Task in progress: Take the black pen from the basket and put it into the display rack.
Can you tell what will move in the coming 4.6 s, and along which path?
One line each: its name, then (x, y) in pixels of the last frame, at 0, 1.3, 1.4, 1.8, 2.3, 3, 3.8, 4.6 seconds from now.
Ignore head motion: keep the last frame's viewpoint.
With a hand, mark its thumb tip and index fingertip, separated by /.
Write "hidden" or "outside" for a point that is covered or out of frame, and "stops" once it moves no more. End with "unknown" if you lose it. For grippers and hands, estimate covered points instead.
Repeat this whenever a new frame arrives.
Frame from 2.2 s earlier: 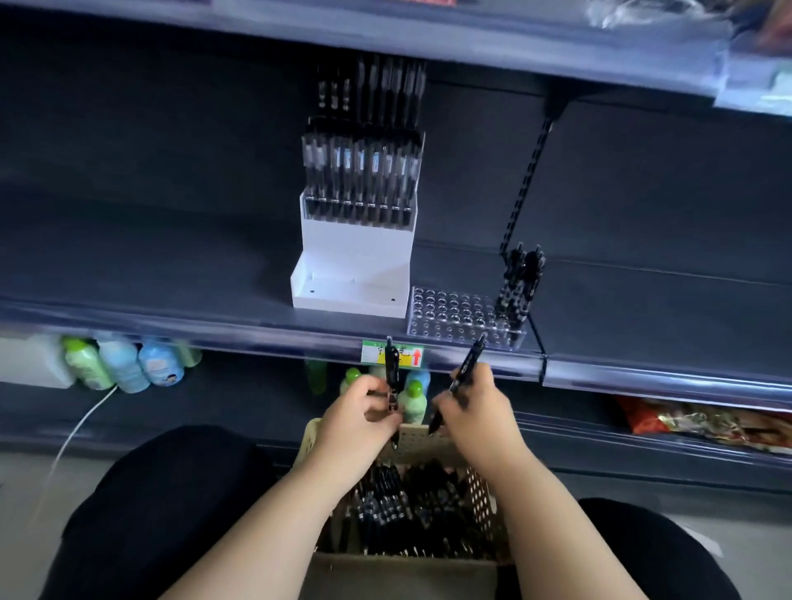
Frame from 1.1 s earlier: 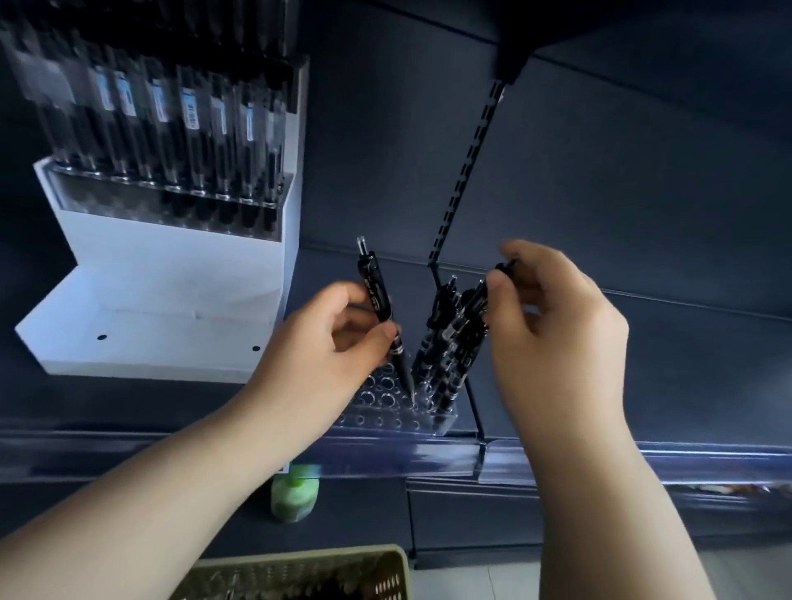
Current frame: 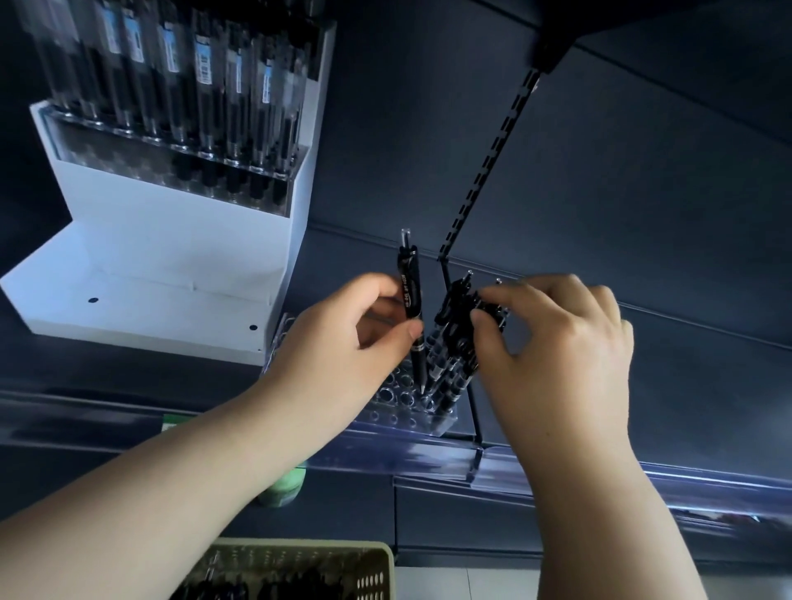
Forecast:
black retractable pen: (413, 313) (454, 352) (453, 351) hidden hidden hidden hidden hidden
black retractable pen: hidden hidden hidden hidden hidden hidden (185, 595) (151, 541)
black retractable pen: hidden hidden hidden hidden hidden hidden outside (348, 527)
left hand: (426, 326)/(425, 299) (453, 377)/(442, 370) (454, 383)/(442, 380) (427, 379)/(422, 352) (201, 573)/(221, 508) outside outside/(180, 575) (189, 528)/(158, 526)
right hand: (483, 310)/(483, 290) (508, 310)/(496, 281) (512, 311)/(499, 283) (503, 305)/(491, 281) (320, 522)/(318, 485) outside outside (394, 469)/(416, 491)

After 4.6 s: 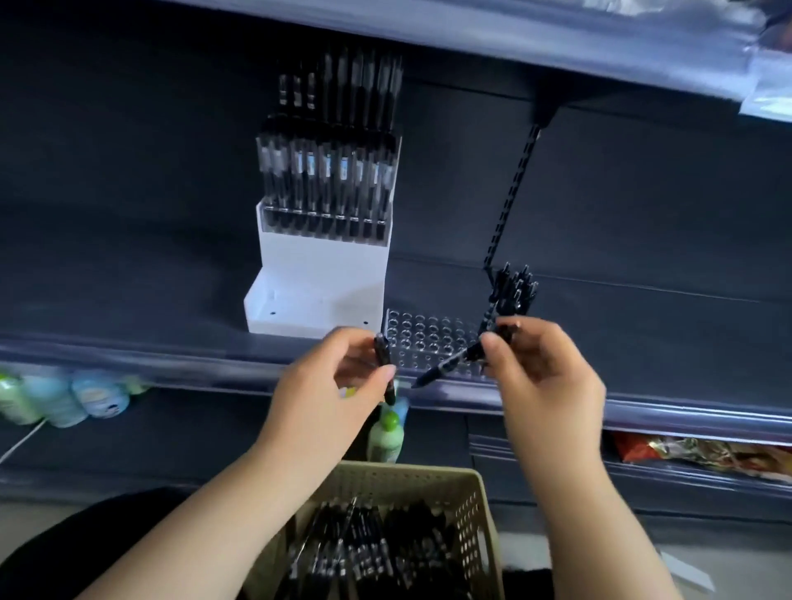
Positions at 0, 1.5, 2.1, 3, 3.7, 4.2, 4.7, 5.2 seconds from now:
black retractable pen: (386, 369) (416, 270) (481, 287) (482, 302) hidden hidden hidden hidden
black retractable pen: (465, 356) (479, 291) hidden hidden hidden hidden hidden hidden
left hand: (394, 373)/(395, 353) (420, 272)/(415, 258) (489, 288)/(495, 267) (487, 310)/(479, 291) (329, 493)/(343, 480) (322, 541)/(328, 530) (343, 523)/(341, 519) (381, 428)/(374, 426)
right hand: (481, 336)/(492, 330) (497, 270)/(498, 265) (510, 259)/(506, 256) (512, 257)/(504, 250) (417, 451)/(415, 448) (362, 541)/(365, 510) (368, 522)/(367, 515) (398, 408)/(409, 402)

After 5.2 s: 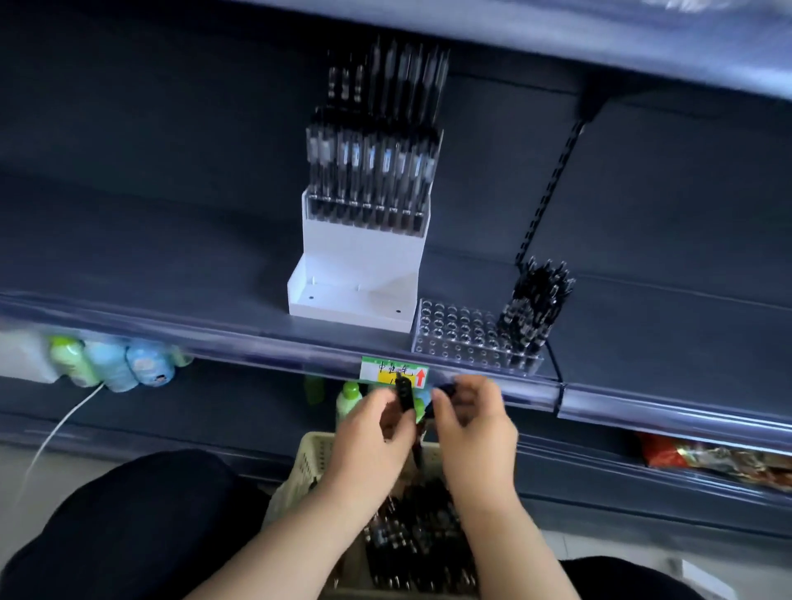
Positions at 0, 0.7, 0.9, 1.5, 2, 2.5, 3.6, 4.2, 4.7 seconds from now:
black retractable pen: (410, 418) (467, 262) (466, 270) (460, 273) (475, 283) (509, 288) (522, 309) hidden hidden
black retractable pen: (437, 402) (545, 272) (540, 279) (525, 294) hidden hidden hidden hidden hidden
left hand: (414, 409)/(408, 406) (469, 260)/(470, 245) (469, 276)/(470, 256) (461, 276)/(462, 262) (475, 287)/(478, 270) (514, 292)/(519, 273) (520, 323)/(517, 313) (507, 330)/(504, 312) (445, 412)/(448, 364)
right hand: (432, 391)/(443, 386) (560, 253)/(568, 238) (552, 264)/(559, 247) (531, 283)/(537, 260) (550, 281)/(544, 278) (561, 269)/(552, 266) (567, 280)/(557, 279) (545, 276)/(538, 273) (492, 403)/(488, 387)

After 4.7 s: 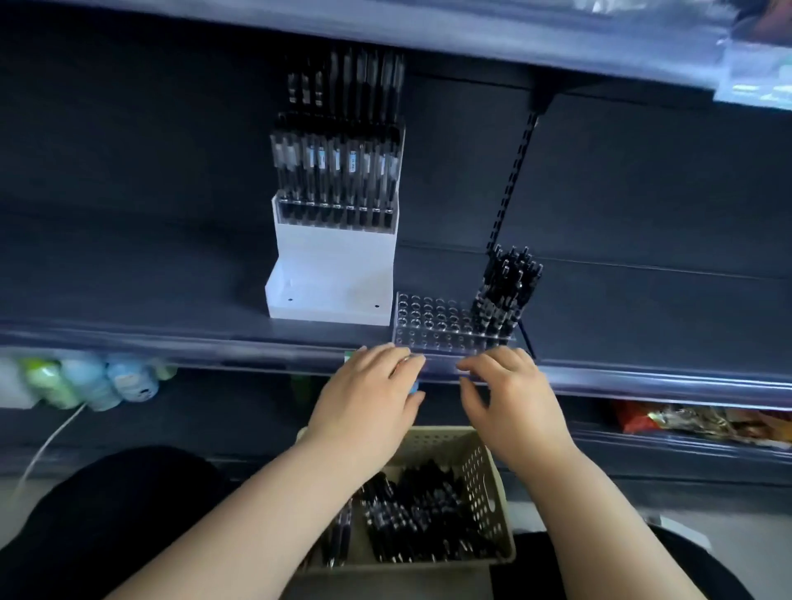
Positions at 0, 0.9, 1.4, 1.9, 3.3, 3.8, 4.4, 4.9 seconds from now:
black retractable pen: hidden hidden hidden hidden (430, 245) (434, 266) (417, 260) (423, 257)
black retractable pen: hidden hidden hidden hidden (482, 226) (481, 248) (477, 262) (476, 269)
left hand: (424, 394)/(424, 350) (341, 462)/(346, 446) (332, 507)/(334, 499) (327, 519)/(327, 507) (438, 253)/(434, 244) (443, 279)/(443, 261) (425, 274)/(426, 255) (431, 270)/(430, 254)
right hand: (467, 383)/(463, 369) (436, 480)/(424, 467) (435, 524)/(430, 496) (424, 532)/(434, 519) (475, 226)/(489, 212) (489, 226)/(489, 218) (483, 234)/(479, 239) (477, 241)/(478, 251)

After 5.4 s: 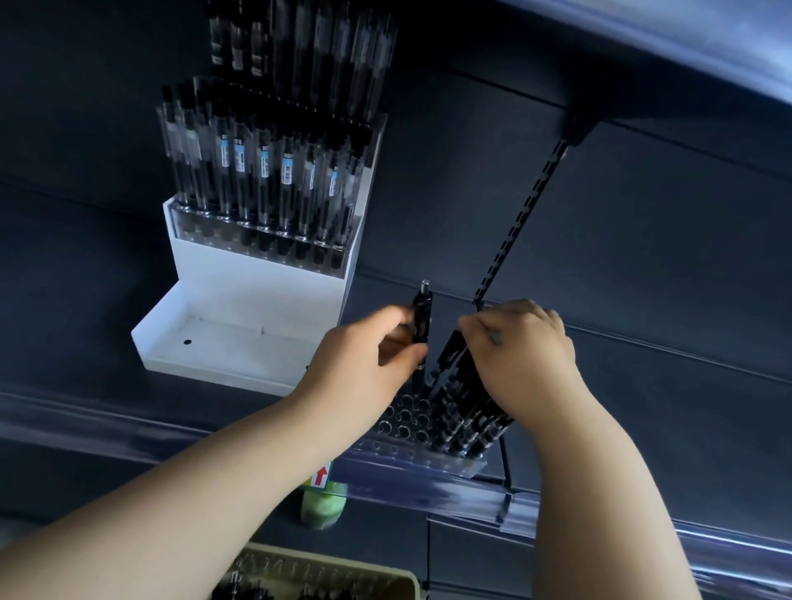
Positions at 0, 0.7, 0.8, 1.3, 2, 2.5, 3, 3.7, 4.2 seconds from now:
black retractable pen: (420, 336) (435, 371) (442, 370) (443, 369) hidden hidden hidden hidden hidden
left hand: (426, 348)/(428, 321) (439, 378)/(429, 364) (443, 379)/(433, 365) (425, 386)/(417, 379) (257, 523)/(275, 479) outside outside outside outside
right hand: (463, 314)/(455, 331) (490, 308)/(476, 323) (487, 309)/(473, 319) (488, 308)/(472, 318) (328, 492)/(335, 486) outside outside outside outside

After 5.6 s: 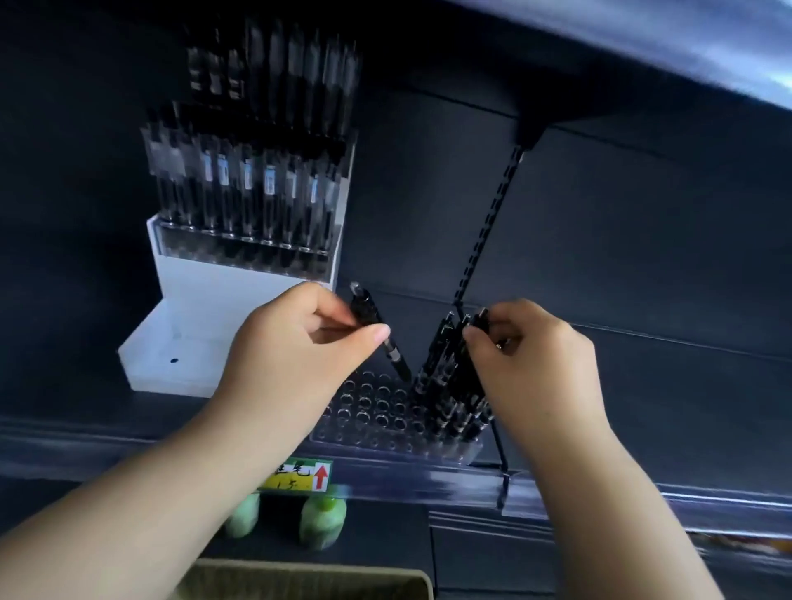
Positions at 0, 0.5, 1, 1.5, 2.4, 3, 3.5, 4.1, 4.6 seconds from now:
black retractable pen: (381, 333) (370, 348) (345, 358) (383, 348) (436, 379) hidden hidden hidden hidden
black retractable pen: (455, 353) (452, 354) (445, 359) (443, 371) hidden hidden hidden hidden hidden
left hand: (388, 326)/(363, 325) (381, 351)/(359, 344) (353, 358)/(333, 347) (390, 343)/(367, 340) (444, 400)/(430, 398) (379, 431)/(387, 412) (242, 599)/(263, 568) outside outside
right hand: (467, 324)/(472, 312) (457, 323)/(461, 315) (452, 328)/(459, 318) (453, 338)/(441, 336) (481, 346)/(476, 318) (405, 399)/(395, 386) (322, 586)/(311, 582) outside outside

